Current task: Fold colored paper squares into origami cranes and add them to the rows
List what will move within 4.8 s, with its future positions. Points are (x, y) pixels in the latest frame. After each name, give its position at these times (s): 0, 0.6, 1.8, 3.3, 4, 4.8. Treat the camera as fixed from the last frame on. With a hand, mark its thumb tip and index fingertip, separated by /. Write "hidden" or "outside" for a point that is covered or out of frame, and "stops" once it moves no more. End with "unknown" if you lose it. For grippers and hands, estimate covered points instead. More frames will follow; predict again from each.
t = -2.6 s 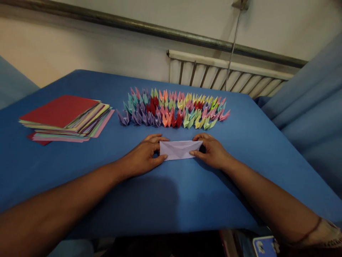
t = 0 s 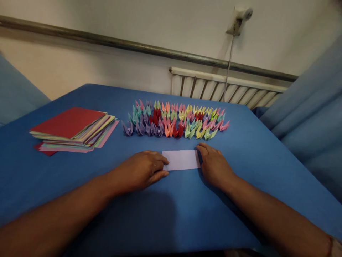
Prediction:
lavender origami paper: (181, 160) (182, 160) (179, 160) (181, 150) (187, 154) (182, 149)
left hand: (168, 174)/(167, 174) (177, 184)/(176, 155) (172, 161)/(174, 153) (178, 151)/(176, 151) (182, 156)/(180, 149) (178, 147)/(171, 148)
right hand: (206, 160)/(197, 148) (198, 158)/(194, 146) (182, 162)/(183, 142) (185, 154)/(183, 150) (182, 158)/(179, 157) (186, 172)/(179, 147)

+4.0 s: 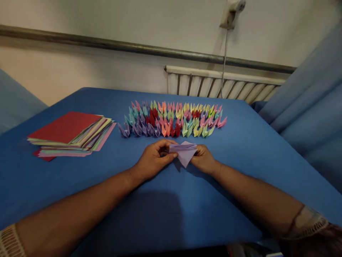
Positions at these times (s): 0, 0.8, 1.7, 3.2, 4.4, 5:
lavender origami paper: (184, 153) (179, 148) (176, 158) (174, 159) (175, 159) (178, 159)
left hand: (179, 155)/(177, 148) (174, 147)/(168, 147) (173, 152)/(172, 147) (169, 165)/(169, 166) (171, 162)/(173, 163) (175, 173)/(180, 170)
right hand: (179, 157)/(176, 156) (183, 171)/(176, 146) (181, 157)/(180, 149) (179, 168)/(181, 168) (188, 174)/(185, 180) (180, 152)/(176, 147)

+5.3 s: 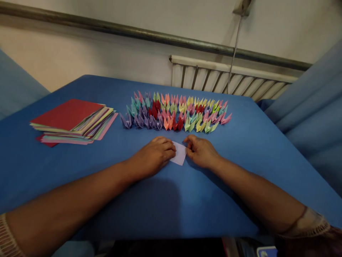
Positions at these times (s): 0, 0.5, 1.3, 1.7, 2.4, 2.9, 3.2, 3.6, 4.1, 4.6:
left hand: (173, 158)/(177, 159) (180, 167)/(180, 159) (175, 158)/(179, 147) (173, 154)/(177, 147) (175, 155)/(182, 149) (170, 162)/(174, 160) (173, 159)/(174, 159) (170, 148)/(173, 148) (174, 167)/(175, 160) (177, 165)/(172, 164)
right hand: (187, 150)/(183, 143) (190, 154)/(185, 147) (186, 153)/(183, 152) (184, 149)/(185, 150) (185, 150)/(177, 143) (184, 153)/(175, 148) (184, 152)/(177, 147) (181, 164)/(179, 159) (185, 166)/(180, 158) (183, 167)/(179, 159)

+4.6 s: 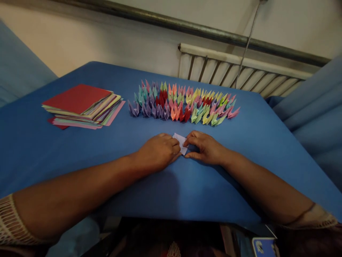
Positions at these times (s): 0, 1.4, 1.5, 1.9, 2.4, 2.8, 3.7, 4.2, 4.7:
lavender origami paper: (181, 143) (178, 141) (178, 141) (179, 141) (180, 140) (180, 138) (189, 134) (178, 144) (181, 150)
left hand: (181, 154)/(176, 153) (172, 155)/(178, 152) (171, 156)/(177, 153) (173, 155)/(178, 153) (174, 147)/(174, 147) (175, 142)/(176, 142) (179, 147)/(184, 140) (182, 144)/(178, 143) (183, 147)/(181, 149)
right hand: (186, 156)/(183, 148) (186, 144)/(185, 142) (186, 144)/(186, 142) (186, 144)/(186, 141) (186, 143)/(185, 139) (187, 142)/(185, 139) (183, 139)/(177, 145) (180, 146)/(184, 148) (182, 143)/(185, 145)

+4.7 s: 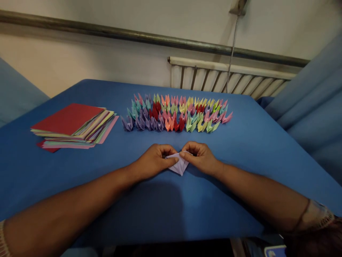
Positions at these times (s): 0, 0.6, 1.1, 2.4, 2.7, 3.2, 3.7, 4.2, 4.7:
lavender origami paper: (179, 163) (179, 153) (177, 148) (178, 149) (175, 153) (177, 147) (177, 147) (179, 147) (180, 149)
left hand: (181, 160)/(179, 161) (179, 155)/(183, 148) (174, 143)/(178, 153) (171, 148)/(172, 148) (174, 152)/(178, 141) (177, 153)/(176, 136) (176, 150)/(175, 135) (178, 153)/(178, 136) (182, 157)/(177, 135)
right hand: (179, 155)/(183, 157) (180, 154)/(182, 151) (181, 152)/(183, 150) (183, 148)/(184, 147) (182, 154)/(182, 151) (184, 152)/(182, 152) (181, 154)/(180, 150) (182, 150)/(182, 148) (181, 155)/(185, 154)

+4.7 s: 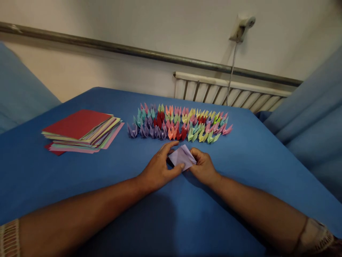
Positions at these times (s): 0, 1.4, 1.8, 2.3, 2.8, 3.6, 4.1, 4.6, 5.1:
lavender origami paper: (183, 158) (179, 159) (180, 158) (182, 161) (180, 161) (177, 160) (178, 158) (179, 166) (178, 169)
left hand: (184, 166)/(180, 143) (178, 155)/(180, 145) (176, 154)/(178, 153) (177, 156)/(180, 156) (178, 154)/(175, 152) (181, 157)/(178, 154) (175, 148)/(177, 155) (185, 164)/(181, 163) (185, 168)/(182, 163)
right hand: (183, 163)/(187, 163) (184, 161)/(183, 152) (187, 159)/(183, 155) (187, 161)/(186, 157) (184, 162)/(184, 146) (181, 160)/(187, 164) (183, 157)/(188, 163) (180, 164)/(177, 165) (181, 162)/(180, 165)

